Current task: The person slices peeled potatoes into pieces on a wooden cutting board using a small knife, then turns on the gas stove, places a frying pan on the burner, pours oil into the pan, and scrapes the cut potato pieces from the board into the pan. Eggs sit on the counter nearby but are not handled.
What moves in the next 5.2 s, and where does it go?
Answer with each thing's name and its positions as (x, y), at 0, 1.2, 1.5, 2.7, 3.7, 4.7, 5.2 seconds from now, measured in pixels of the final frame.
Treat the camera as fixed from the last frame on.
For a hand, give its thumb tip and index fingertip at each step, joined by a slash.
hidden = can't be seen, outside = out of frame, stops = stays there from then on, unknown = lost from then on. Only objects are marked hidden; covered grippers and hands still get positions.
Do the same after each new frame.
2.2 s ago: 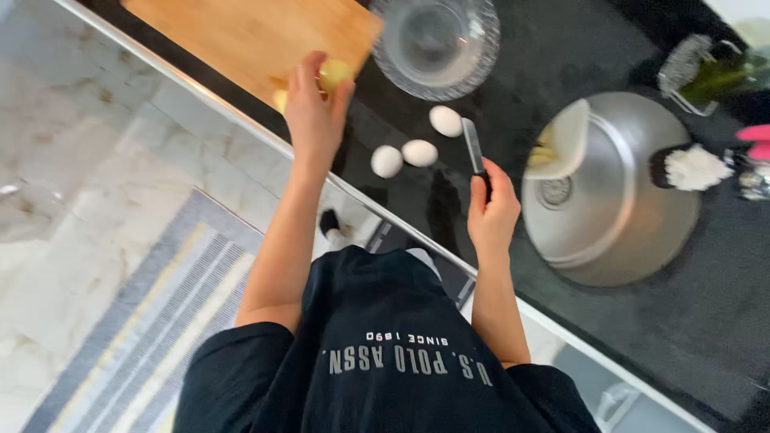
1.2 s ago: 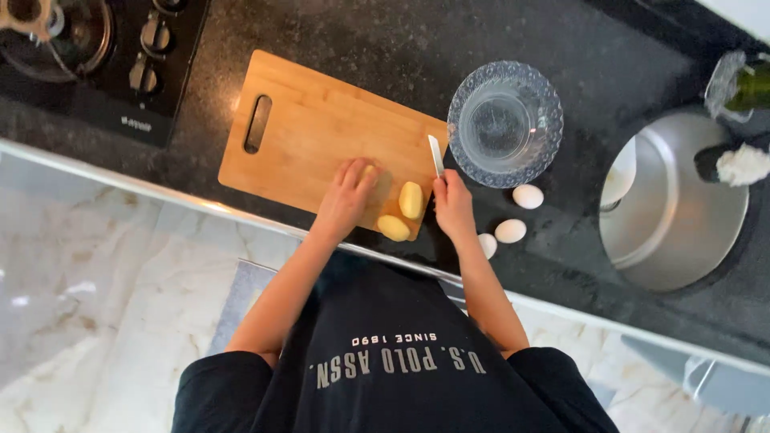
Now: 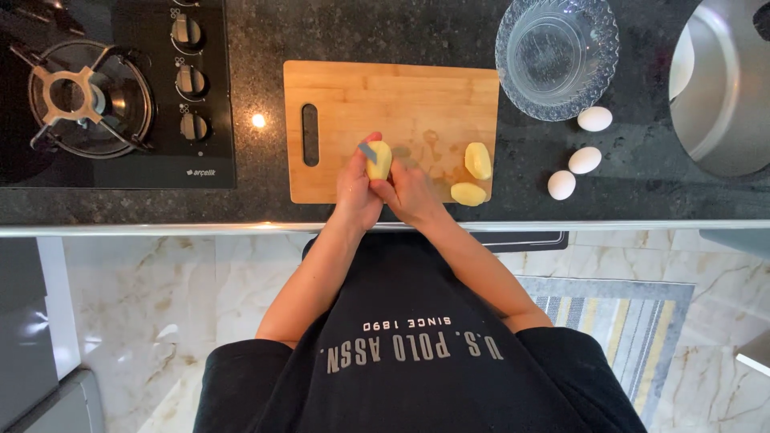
small knife with black handle: (374, 156) (392, 166) (408, 141) (399, 142) (403, 165) (463, 138) (414, 161)
peeled potato: (379, 160) (394, 154) (388, 163) (396, 168) (393, 144) hidden hidden
peeled potato: (478, 160) (478, 160) (478, 160) (478, 160) (478, 160) (466, 160) (440, 147)
left hand: (358, 145)/(379, 135) (372, 136)/(391, 135) (368, 140)/(389, 141) (384, 154)/(408, 151) (388, 150)/(384, 122) (440, 144)/(457, 139) (403, 129)/(417, 118)
right hand: (370, 184)/(385, 172) (391, 175)/(395, 183) (382, 192)/(417, 165) (381, 193)/(412, 154) (417, 155)/(415, 193) (427, 184)/(466, 159) (417, 173)/(427, 177)

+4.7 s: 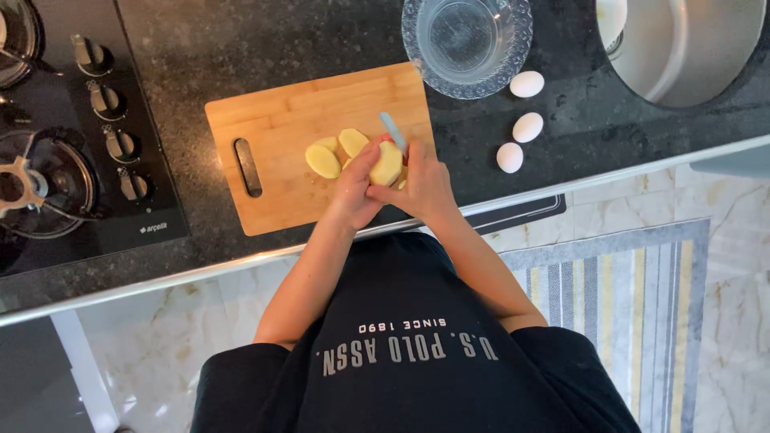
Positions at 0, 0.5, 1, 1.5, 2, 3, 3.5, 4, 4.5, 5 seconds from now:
small knife with black handle: (397, 136) (359, 165) (358, 158) (371, 143) (362, 146) (464, 95) (380, 140) (357, 162) (356, 140) (357, 177)
peeled potato: (386, 164) (362, 154) (367, 166) (363, 174) (365, 171) hidden hidden hidden hidden hidden
peeled potato: (427, 182) (427, 182) (427, 182) (427, 182) (427, 182) (424, 183) (359, 171) (359, 163) (358, 171) (355, 161)
left hand: (373, 147)/(394, 136) (335, 139)/(352, 123) (342, 152)/(368, 138) (346, 158)/(370, 145) (339, 154)/(371, 141) (423, 191)/(428, 168) (346, 155)/(367, 147) (335, 149)/(363, 135) (337, 153)/(362, 142) (326, 148)/(351, 133)
right hand: (368, 189)/(407, 156) (363, 178)/(378, 178) (358, 188)/(371, 168) (356, 205)/(383, 162) (354, 198)/(374, 149) (466, 113)/(475, 103) (366, 185)/(394, 145) (352, 188)/(372, 168) (344, 201)/(366, 150) (358, 183)/(372, 182)

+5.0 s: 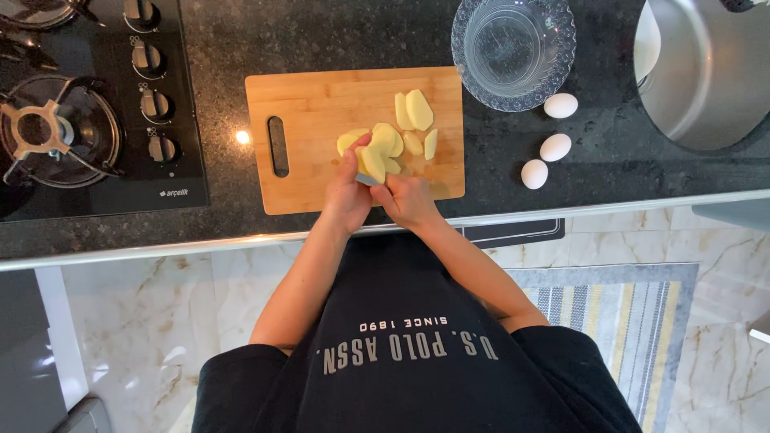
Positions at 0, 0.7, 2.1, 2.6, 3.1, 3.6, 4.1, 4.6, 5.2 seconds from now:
small knife with black handle: (371, 182) (374, 149) (379, 163) (409, 141) (361, 160) (361, 143) (333, 160) (339, 171) (370, 183)
peeled potato: (372, 166) (366, 173) (338, 146) hidden hidden hidden hidden hidden hidden
potato slice: hidden hidden hidden hidden (306, 161) (318, 159) (325, 152) (323, 154) (324, 161)
potato slice: hidden hidden hidden hidden (333, 151) (365, 127) (351, 128) stops
left hand: (347, 150)/(371, 138) (360, 156)/(380, 146) (341, 142)/(338, 134) (369, 161)/(358, 115) (308, 161)/(296, 146) (324, 185)/(315, 149) (327, 173)/(318, 148) (327, 176)/(316, 157) (314, 171)/(328, 144)
right hand: (372, 188)/(384, 188) (355, 196)/(392, 158) (395, 157)/(398, 187) (409, 169)/(415, 152) (376, 190)/(373, 157) (380, 192)/(380, 150) (363, 198)/(340, 161) (371, 209)/(354, 176) (395, 224)/(383, 192)

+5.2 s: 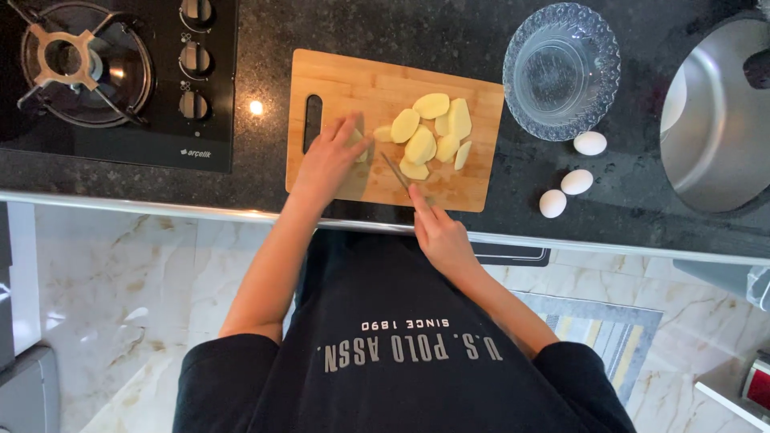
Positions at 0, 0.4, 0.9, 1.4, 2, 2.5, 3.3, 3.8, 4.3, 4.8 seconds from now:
small knife with black handle: (399, 176) (372, 142) (375, 158) (372, 158) (354, 146) (410, 165) (470, 149) (364, 159) (359, 150) (371, 167)
potato slice: (359, 146) (355, 134) (351, 134) (355, 134) (358, 132) (370, 113) (361, 121) (361, 121) (361, 121) hidden
potato slice: (404, 125) (404, 125) (404, 125) (404, 125) (404, 125) (404, 125) (369, 128) (358, 169) (351, 167) (350, 162)
left hand: (345, 154)/(366, 129) (359, 153)/(345, 121) (347, 150)/(334, 125) (348, 151)/(334, 126) (344, 148)/(340, 131) (371, 127)/(360, 98) (362, 134)/(352, 129) (350, 184)/(357, 164) (362, 186)/(351, 170) (358, 177)/(347, 159)
right hand: (416, 221)/(412, 188) (380, 194)/(383, 153) (390, 210)/(387, 172) (387, 207)/(384, 170) (370, 192)/(367, 154) (421, 205)/(425, 174) (462, 183)/(478, 165) (392, 186)/(383, 159) (390, 178)/(374, 152) (393, 203)/(386, 173)

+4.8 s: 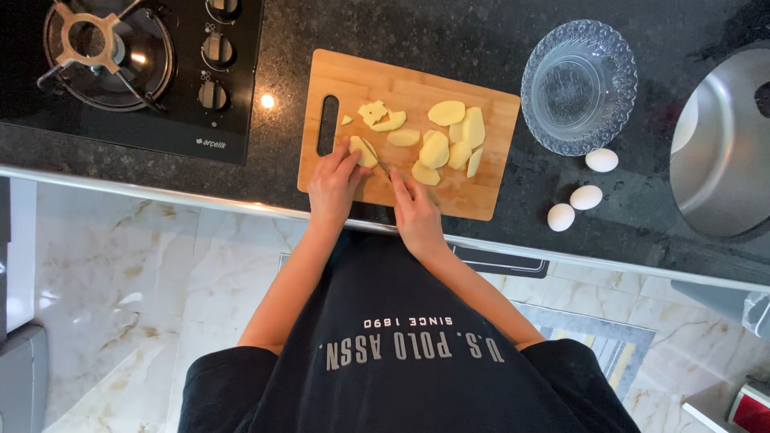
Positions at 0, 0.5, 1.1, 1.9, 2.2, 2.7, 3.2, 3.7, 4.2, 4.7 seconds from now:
small knife with black handle: (379, 161) (394, 184) (393, 181) (402, 179) (377, 159) (379, 162) (372, 159) (372, 164) (425, 165) (416, 188)
left hand: (365, 170)/(356, 151) (364, 166)/(357, 151) (360, 162)/(355, 146) (354, 160)/(368, 143) (365, 167)/(357, 136) (359, 168)/(349, 140) (359, 164)/(349, 147) (359, 164)/(351, 154) (402, 155)/(399, 114) (421, 116)/(425, 106)
right hand: (399, 199)/(394, 167) (416, 222)/(410, 192) (415, 220)/(410, 190) (419, 217)/(420, 187) (391, 205)/(388, 165) (400, 209)/(393, 172) (392, 204)/(384, 168) (395, 210)/(386, 175) (441, 201)/(440, 172) (435, 212)/(435, 186)

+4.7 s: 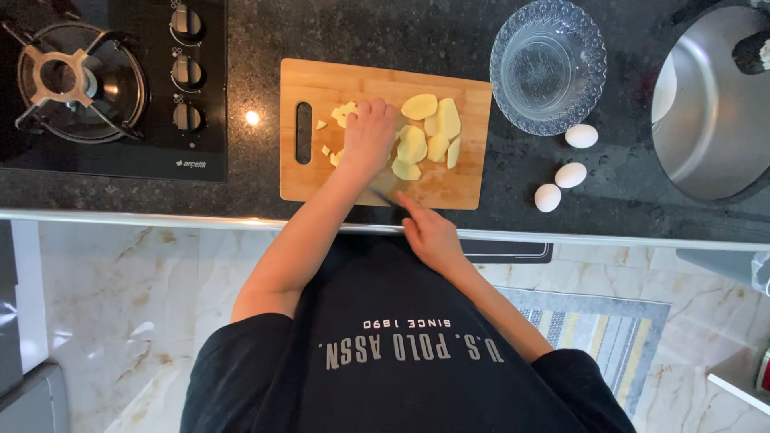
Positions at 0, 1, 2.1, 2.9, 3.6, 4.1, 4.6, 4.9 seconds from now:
small knife with black handle: (385, 198) (363, 151) (364, 171) (340, 161) (403, 172) (450, 169) (347, 168) (336, 163)
small potato slice: (356, 145) (329, 150) (337, 150) (334, 147) (356, 143) hidden hidden hidden
potato slice: hidden (408, 148) (408, 148) (408, 148) (408, 148) (423, 140) (329, 158) (321, 159)
left hand: (382, 127)/(384, 117) (337, 156)/(315, 140) (336, 162)/(327, 143) (322, 158)/(319, 152) (365, 159)/(345, 133) (427, 157)/(408, 138) (340, 168)/(308, 156) (320, 178)/(318, 152)
right hand: (407, 220)/(403, 194) (384, 185)/(384, 159) (383, 214)/(380, 182) (364, 206)/(355, 170) (417, 208)/(417, 182) (449, 201)/(458, 179) (375, 208)/(365, 176) (362, 203)/(344, 168)

